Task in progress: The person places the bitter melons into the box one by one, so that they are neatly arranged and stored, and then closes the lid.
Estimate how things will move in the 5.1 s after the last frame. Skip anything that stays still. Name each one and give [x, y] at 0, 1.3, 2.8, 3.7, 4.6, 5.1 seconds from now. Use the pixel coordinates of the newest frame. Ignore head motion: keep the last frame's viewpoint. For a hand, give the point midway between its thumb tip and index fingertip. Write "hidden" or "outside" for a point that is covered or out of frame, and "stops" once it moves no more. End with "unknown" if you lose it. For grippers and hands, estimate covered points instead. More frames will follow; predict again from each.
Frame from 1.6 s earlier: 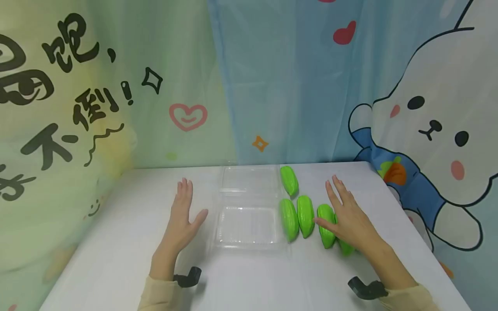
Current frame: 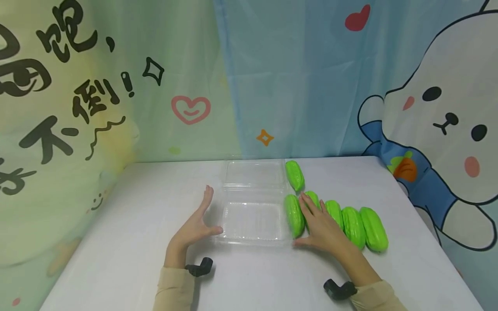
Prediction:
green bitter melon: [294, 216] [294, 216] [293, 213] [298, 210] [301, 206] [298, 205]
right hand: [300, 219] [298, 217] [297, 214] [301, 211] stops

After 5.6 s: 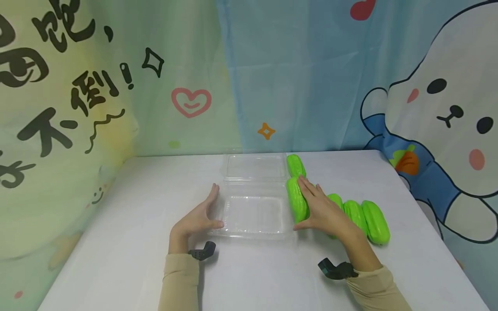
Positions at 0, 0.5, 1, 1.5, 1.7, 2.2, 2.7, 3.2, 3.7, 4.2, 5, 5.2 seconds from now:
green bitter melon: [296, 200] [288, 201] [280, 203] [263, 208] [255, 208] [242, 204] [236, 203] [235, 205] [233, 206] [231, 207] stops

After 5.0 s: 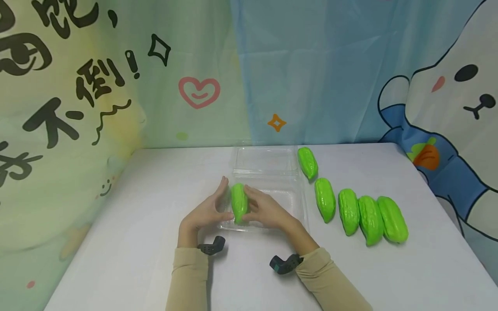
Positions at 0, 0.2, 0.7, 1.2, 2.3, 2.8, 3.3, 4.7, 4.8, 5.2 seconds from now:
right hand: [249, 201] [249, 202] [248, 202] [248, 201] [253, 189] [278, 172] [304, 168] [315, 155] [315, 155] [313, 159]

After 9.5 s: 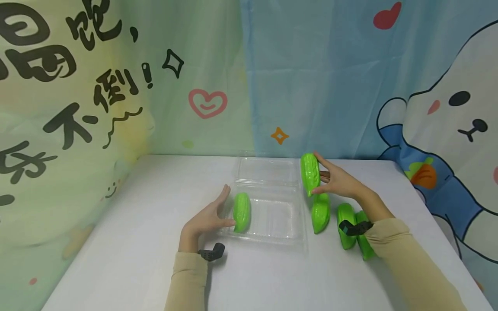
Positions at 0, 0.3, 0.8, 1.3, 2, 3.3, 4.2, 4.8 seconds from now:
green bitter melon: [310, 175] [305, 178] [299, 187] [285, 199] [274, 201] [264, 200] [262, 204] [260, 210]
right hand: [316, 171] [312, 175] [306, 185] [292, 195] [282, 198] [271, 196] [268, 200] [267, 205]

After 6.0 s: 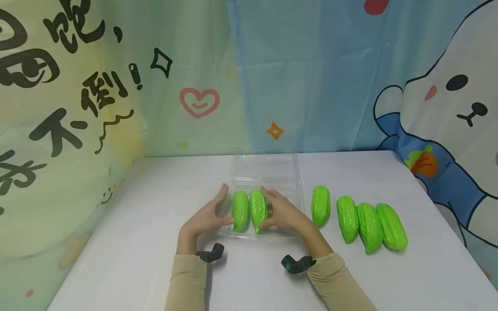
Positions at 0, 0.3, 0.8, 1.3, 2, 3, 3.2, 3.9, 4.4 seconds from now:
right hand: [265, 205] [266, 206] [265, 206] [264, 206] [263, 206] [263, 204] [263, 201] [290, 184] [338, 183]

